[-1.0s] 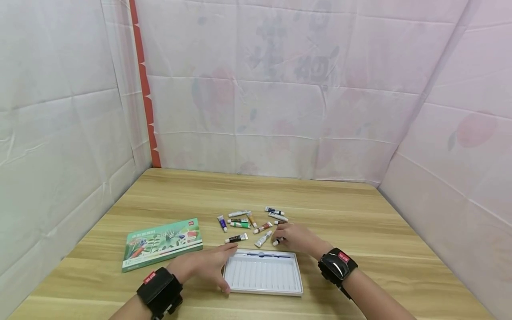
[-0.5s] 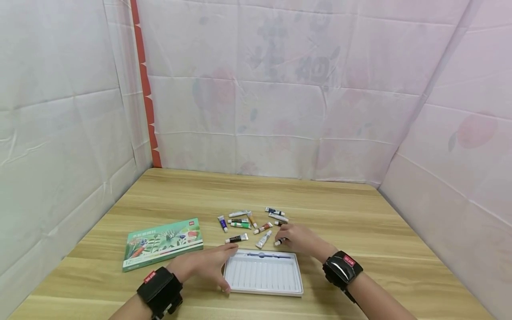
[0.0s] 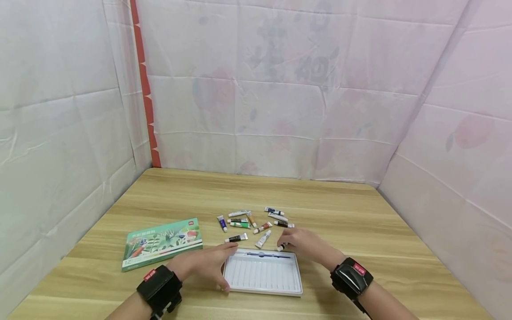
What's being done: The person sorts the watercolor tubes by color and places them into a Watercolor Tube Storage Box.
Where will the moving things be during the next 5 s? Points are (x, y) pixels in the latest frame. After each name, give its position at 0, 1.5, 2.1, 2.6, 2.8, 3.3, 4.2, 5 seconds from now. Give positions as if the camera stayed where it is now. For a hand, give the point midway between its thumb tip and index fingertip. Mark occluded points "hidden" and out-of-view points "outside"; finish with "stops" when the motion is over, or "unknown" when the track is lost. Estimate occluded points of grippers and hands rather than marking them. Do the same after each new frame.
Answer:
black paint tube: (284, 245) (284, 265) (288, 275) (291, 274) stops
black paint tube: (284, 224) (284, 224) (284, 224) (284, 224) (284, 224) (283, 223) (283, 225) (282, 239)
right hand: (289, 251) (291, 272) (296, 280) (297, 283) (296, 282) (288, 227) (290, 229) (287, 245)

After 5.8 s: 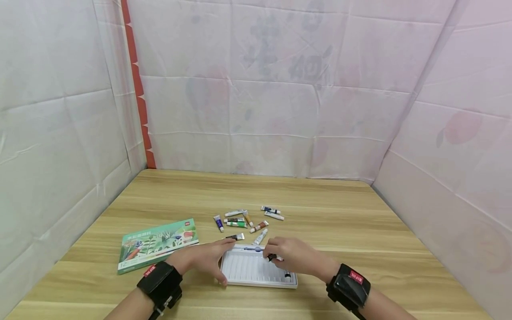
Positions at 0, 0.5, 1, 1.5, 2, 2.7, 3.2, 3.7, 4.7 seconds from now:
white plastic storage tray: hidden hidden hidden (260, 270) (260, 272) (258, 265) (257, 260) stops
black paint tube: (273, 257) (278, 265) (285, 271) (278, 264) stops
black paint tube: (234, 236) (234, 236) (234, 236) (234, 236) (231, 237) (250, 231) (261, 242) (264, 253) (275, 262)
right hand: (276, 264) (284, 273) (291, 281) (279, 265) (236, 242) (253, 237) (265, 248) (268, 260) (281, 273)

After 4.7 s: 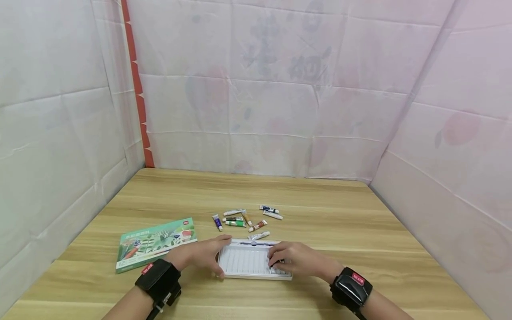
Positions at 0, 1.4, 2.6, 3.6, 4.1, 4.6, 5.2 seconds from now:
white paint tube: (259, 236) (259, 235) (273, 232) (274, 237) (260, 255) (263, 264) (266, 265)
right hand: (279, 273) (269, 237) (277, 239) (275, 245) (264, 262) (270, 269) (273, 271)

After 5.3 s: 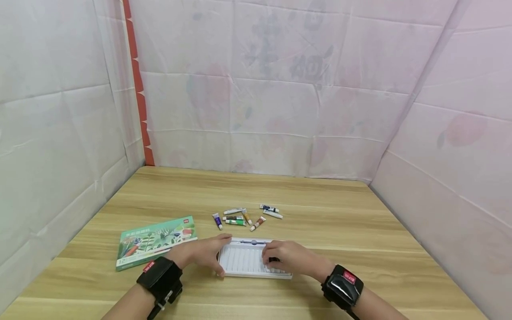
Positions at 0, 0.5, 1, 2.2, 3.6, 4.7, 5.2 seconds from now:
white paint tube: (273, 213) (273, 213) (273, 214) (274, 230) (256, 247) (260, 262) (261, 262)
right hand: (274, 270) (272, 272) (287, 222) (279, 235) (262, 254) (267, 272) (265, 271)

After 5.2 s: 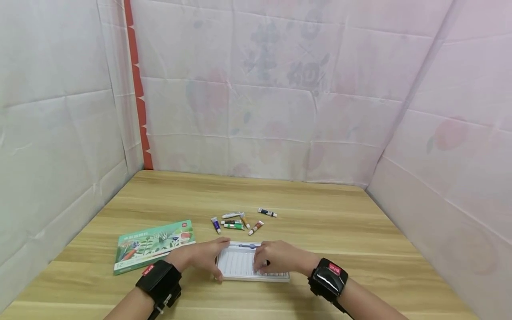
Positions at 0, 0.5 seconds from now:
right hand: (263, 274) (237, 217)

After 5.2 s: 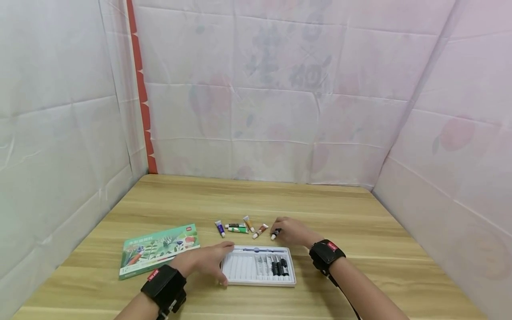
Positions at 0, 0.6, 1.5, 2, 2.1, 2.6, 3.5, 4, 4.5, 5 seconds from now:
dark blue paint tube: (276, 233) (270, 235) (251, 262) (251, 270) (251, 270) (254, 268) stops
right hand: (282, 238) (275, 243) (256, 269) (256, 276) (257, 275) (259, 276) (258, 276) (258, 273) (266, 235) (263, 237)

